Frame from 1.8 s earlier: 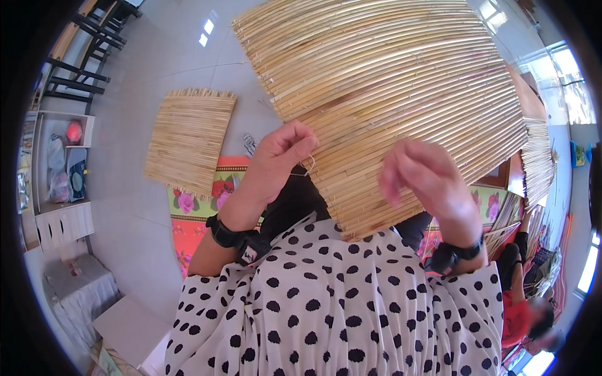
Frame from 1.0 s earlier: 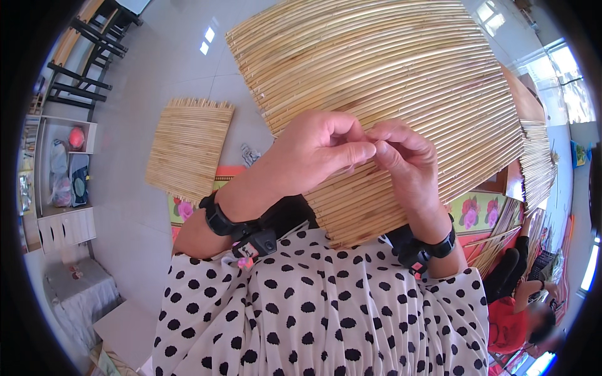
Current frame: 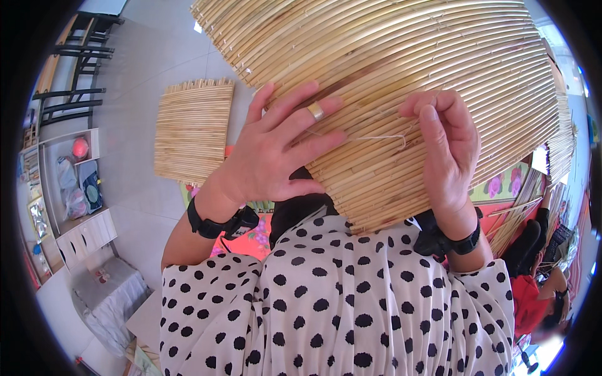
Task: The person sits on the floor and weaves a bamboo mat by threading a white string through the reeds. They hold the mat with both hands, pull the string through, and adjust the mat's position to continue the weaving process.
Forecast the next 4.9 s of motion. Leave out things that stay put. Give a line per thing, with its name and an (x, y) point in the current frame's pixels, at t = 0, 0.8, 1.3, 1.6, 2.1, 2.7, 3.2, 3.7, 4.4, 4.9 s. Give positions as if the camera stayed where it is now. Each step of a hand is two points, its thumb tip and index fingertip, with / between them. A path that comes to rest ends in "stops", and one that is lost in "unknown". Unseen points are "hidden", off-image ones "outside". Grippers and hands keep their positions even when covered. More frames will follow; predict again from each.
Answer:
white string with needle: (374, 138) (373, 149) (382, 139) (377, 132) (376, 131) (370, 137) (365, 124) (410, 115) (384, 125) (398, 137)
left hand: (322, 187)/(338, 137) (339, 182)/(351, 155) (340, 174)/(357, 161) (336, 175)/(350, 137) (343, 168)/(355, 133) (324, 180)/(343, 170) (296, 145)/(292, 118) (401, 133)/(400, 117) (321, 121)/(321, 91) (361, 148)/(358, 140)
right hand: (425, 105)/(414, 105) (420, 115)/(408, 113) (424, 118)/(421, 117) (423, 122)/(422, 122) (435, 120)/(425, 115) (430, 111)/(420, 108) (447, 108)/(440, 100) (446, 108)/(441, 103) (470, 109)/(464, 101) (470, 108)/(462, 100)

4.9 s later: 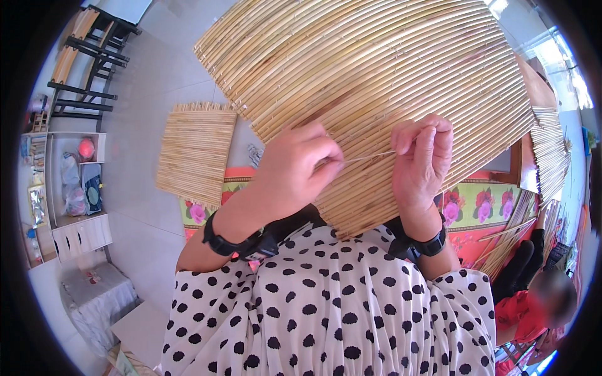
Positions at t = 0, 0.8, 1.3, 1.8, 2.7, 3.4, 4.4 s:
white string with needle: (367, 157) (352, 184) (334, 176) (331, 147) (348, 131) (337, 144) (316, 143)
left hand: (338, 168)/(335, 161) (312, 213)/(318, 210) (277, 194)/(283, 204) (254, 131)/(278, 149) (313, 99)/(322, 89) (302, 146)/(286, 139) (241, 138)/(242, 131)
right hand: (431, 127)/(424, 120) (411, 124)/(406, 118) (410, 124)/(404, 120) (395, 130)/(390, 125) (386, 152)/(379, 147) (406, 134)/(397, 126) (403, 132)/(392, 126)

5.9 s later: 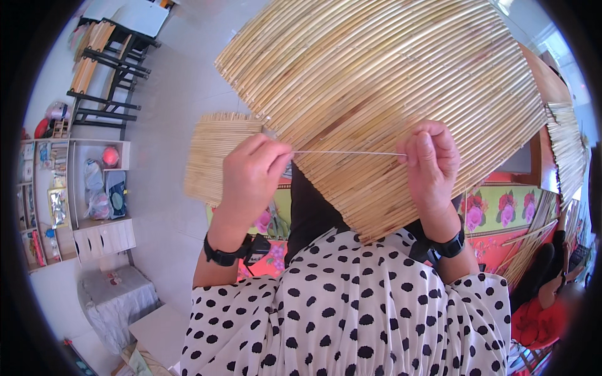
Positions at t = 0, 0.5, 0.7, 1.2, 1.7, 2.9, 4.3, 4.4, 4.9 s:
white string with needle: (348, 152) (397, 145) (393, 144) (375, 148) (382, 146) (379, 168) (367, 129) (367, 130) (364, 144)
left hand: (289, 160)/(287, 143) (392, 150)/(392, 134) (392, 140)/(389, 139) (373, 118)/(366, 119) (375, 118)/(370, 114) (344, 181)/(340, 179) (350, 105)/(355, 94) (350, 104)/(355, 93) (327, 135)/(331, 131)
right hand: (424, 133)/(412, 127) (397, 146)/(393, 122) (392, 154)/(390, 120) (385, 157)/(389, 123) (406, 150)/(411, 108) (434, 141)/(420, 139) (380, 179)/(370, 176) (380, 180)/(370, 178) (403, 167)/(391, 163)

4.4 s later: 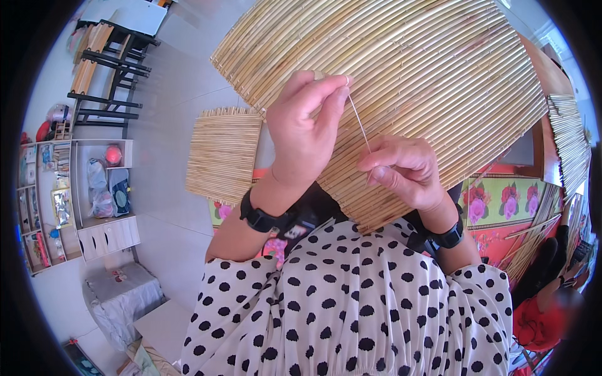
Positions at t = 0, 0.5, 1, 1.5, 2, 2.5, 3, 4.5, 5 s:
white string with needle: (358, 118) (357, 132) (353, 145) (339, 147) (338, 141) (322, 150) (360, 156) (275, 119) (293, 134)
left hand: (341, 92)/(346, 81) (320, 125)/(323, 121) (329, 151)/(311, 146) (298, 151)/(280, 147) (283, 144)/(286, 138) (262, 148)/(263, 147) (330, 147)/(338, 118) (258, 126)/(263, 125) (285, 128)/(288, 126)
right hand: (373, 168)/(363, 166) (396, 154)/(383, 150) (400, 145)/(386, 142) (396, 142)/(380, 141) (395, 143)/(382, 140) (377, 155)/(366, 154) (389, 151)/(375, 155) (404, 202)/(397, 190) (407, 235)/(411, 244)

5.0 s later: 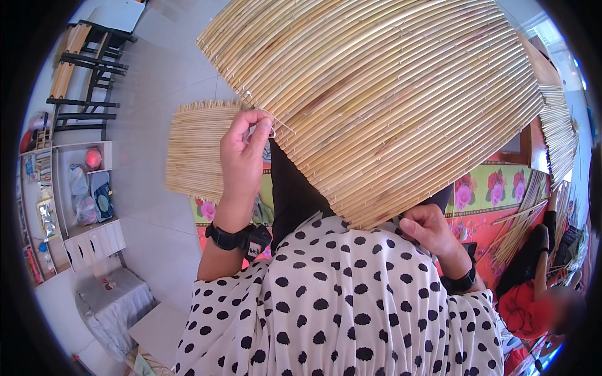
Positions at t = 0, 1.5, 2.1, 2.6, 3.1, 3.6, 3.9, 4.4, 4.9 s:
large woven reed mat: (373, 86) (385, 97) (386, 96) (382, 103) (372, 105) (366, 105) (366, 107) (432, 66) hidden
white string with needle: (275, 126) (274, 124) (243, 151) (284, 188) (309, 188) (317, 176) (323, 167) (335, 148) (341, 104)
left hand: (266, 119)/(269, 118) (270, 116)/(274, 117) (229, 137)/(237, 140) (279, 199)/(281, 199) (304, 192)/(306, 193) (303, 190)/(309, 189) (309, 190)/(316, 191) (316, 153)/(325, 154) (312, 120)/(313, 124)
right hand: (398, 226)/(403, 235) (398, 194)/(382, 163) (398, 193)/(381, 162) (407, 196)/(383, 165) (418, 200)/(389, 167) (422, 204)/(390, 169) (425, 206)/(392, 170) (478, 163)/(434, 121) (516, 101)/(499, 50)

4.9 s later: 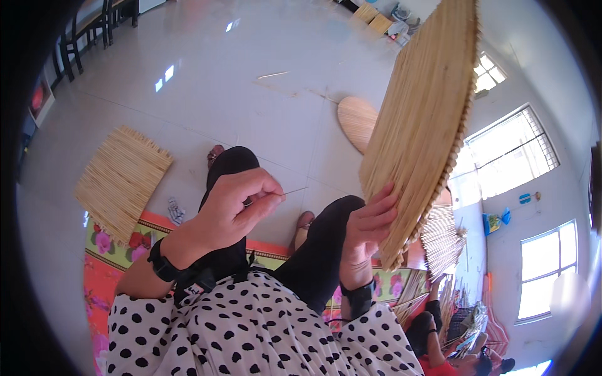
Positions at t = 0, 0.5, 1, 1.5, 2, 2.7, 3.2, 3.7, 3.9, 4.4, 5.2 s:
large woven reed mat: (425, 127) (318, 147) (282, 151) (323, 171) (334, 189) (331, 192) (332, 193) (335, 193) (339, 194) (341, 200) (342, 202)
white string with needle: (293, 191) (308, 89) (228, 110) (249, 214) (280, 222) (276, 225) (277, 225) hidden hidden hidden hidden
left hand: (273, 194)/(273, 197) (298, 126)/(303, 127) (218, 122)/(221, 120) (234, 216)/(239, 211) (264, 228)/(276, 223) (256, 229)/(265, 224) (258, 229)/(266, 225) (259, 232)/(269, 227) (257, 235)/(269, 231) (262, 231)/(269, 231) (256, 228)/(265, 225)
right hand: (390, 208)/(386, 179) (325, 242)/(302, 208) (275, 243)/(254, 218) (305, 259)/(303, 228) (310, 275)/(316, 242) (306, 276)/(312, 245) (307, 276)/(312, 246) (306, 274)/(311, 245) (305, 274)/(310, 245) (299, 274)/(303, 253) (292, 274)/(297, 256)

